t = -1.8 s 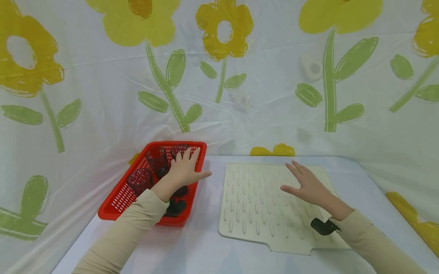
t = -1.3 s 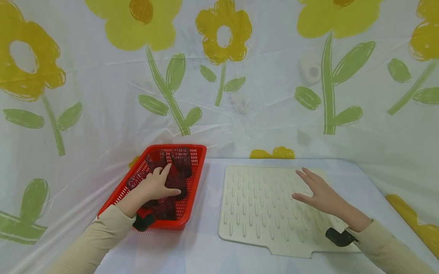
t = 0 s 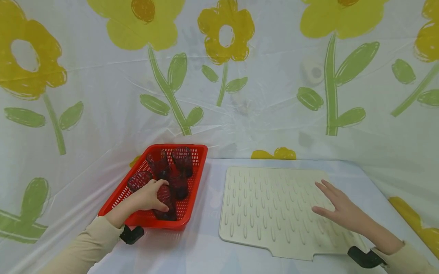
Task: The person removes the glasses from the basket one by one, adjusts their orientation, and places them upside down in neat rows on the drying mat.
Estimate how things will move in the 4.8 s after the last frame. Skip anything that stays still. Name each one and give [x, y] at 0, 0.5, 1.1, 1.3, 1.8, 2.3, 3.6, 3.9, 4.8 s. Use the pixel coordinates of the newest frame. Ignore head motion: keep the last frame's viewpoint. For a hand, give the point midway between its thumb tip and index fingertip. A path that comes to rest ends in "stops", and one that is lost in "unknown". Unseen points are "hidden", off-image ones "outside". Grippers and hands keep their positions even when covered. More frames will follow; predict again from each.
translucent blue-gray glass: [164, 202] [160, 199] [158, 184] [160, 174] [182, 166] [204, 166] [255, 173] [258, 175] [261, 175]
left hand: [166, 199] [160, 195] [154, 173] [155, 165] [172, 156] [191, 157] [237, 165] [239, 168] [241, 172]
right hand: [315, 195] [317, 196] [319, 190] [319, 187] [314, 183] [304, 180] [280, 175] [276, 174] [275, 169]

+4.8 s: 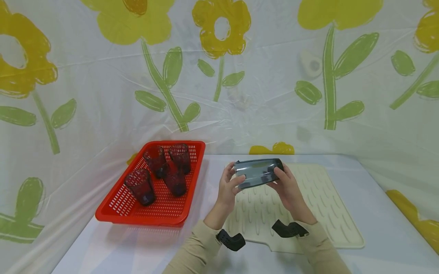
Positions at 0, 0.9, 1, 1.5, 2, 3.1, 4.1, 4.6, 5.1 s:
translucent blue-gray glass: [259, 172] [261, 170] [263, 169] [271, 164] [292, 159] [315, 158] [315, 164] stops
left hand: [238, 169] [247, 175] [248, 176] [243, 181] [228, 180] [145, 165] [134, 179] stops
right hand: [273, 165] [275, 155] [275, 155] [281, 148] [301, 144] [321, 144] [318, 150] [319, 151] [319, 153]

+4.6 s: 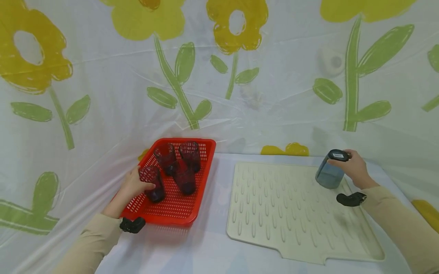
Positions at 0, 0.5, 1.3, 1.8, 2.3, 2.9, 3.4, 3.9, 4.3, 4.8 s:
translucent blue-gray glass: [152, 185] [152, 184] [152, 184] [152, 184] [151, 184] [150, 181] [146, 172] [151, 162] [160, 155] [203, 147]
left hand: [144, 176] [146, 175] [149, 172] [151, 174] [150, 174] [148, 171] [144, 161] [147, 150] [155, 142] [190, 134]
right hand: [337, 155] [338, 157] [339, 148] [335, 146] [331, 153] [322, 164] [317, 169] [309, 174] [302, 175] [291, 169]

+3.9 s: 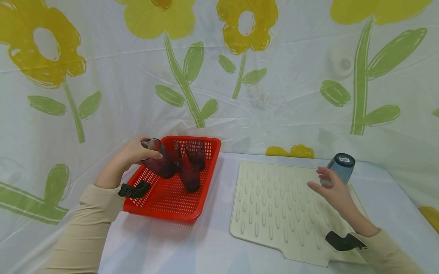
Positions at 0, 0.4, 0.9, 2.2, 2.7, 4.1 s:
translucent blue-gray glass: [158, 158] [168, 151] [209, 145] [264, 164] [266, 169] [277, 163]
left hand: [154, 147] [163, 139] [197, 132] [247, 156] [248, 162] [251, 167]
right hand: [314, 176] [307, 176] [296, 171] [284, 162] [284, 166] [293, 155]

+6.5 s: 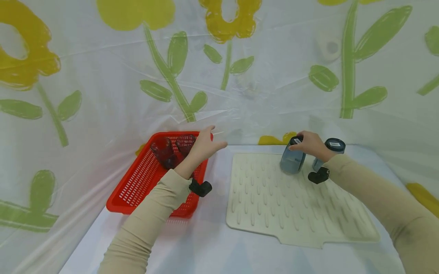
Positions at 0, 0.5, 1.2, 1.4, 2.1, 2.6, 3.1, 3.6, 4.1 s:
translucent blue-gray glass: [182, 171] [182, 171] [182, 171] [182, 171] [182, 171] [181, 170] [180, 170] [178, 169] [174, 162]
left hand: [218, 134] [190, 125] [170, 137] [171, 143] [176, 154] [178, 158] [179, 160] [175, 159] [169, 150]
right hand: [292, 143] [291, 145] [288, 145] [288, 144] [289, 138] [288, 138] [289, 146] [289, 157] [288, 159]

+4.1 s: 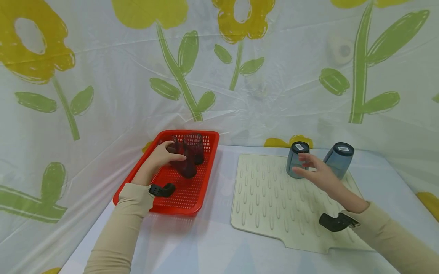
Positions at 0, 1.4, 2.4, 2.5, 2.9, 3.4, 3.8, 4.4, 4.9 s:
translucent blue-gray glass: [182, 161] [211, 147] [232, 153] [235, 154] [245, 156] [257, 161] [261, 164] [262, 163] [264, 159]
left hand: [177, 149] [202, 137] [217, 144] [220, 145] [230, 147] [239, 154] [244, 158] stops
right hand: [296, 161] [293, 158] [284, 158] [283, 158] [279, 158] [276, 160] [274, 161] [274, 161] [280, 151]

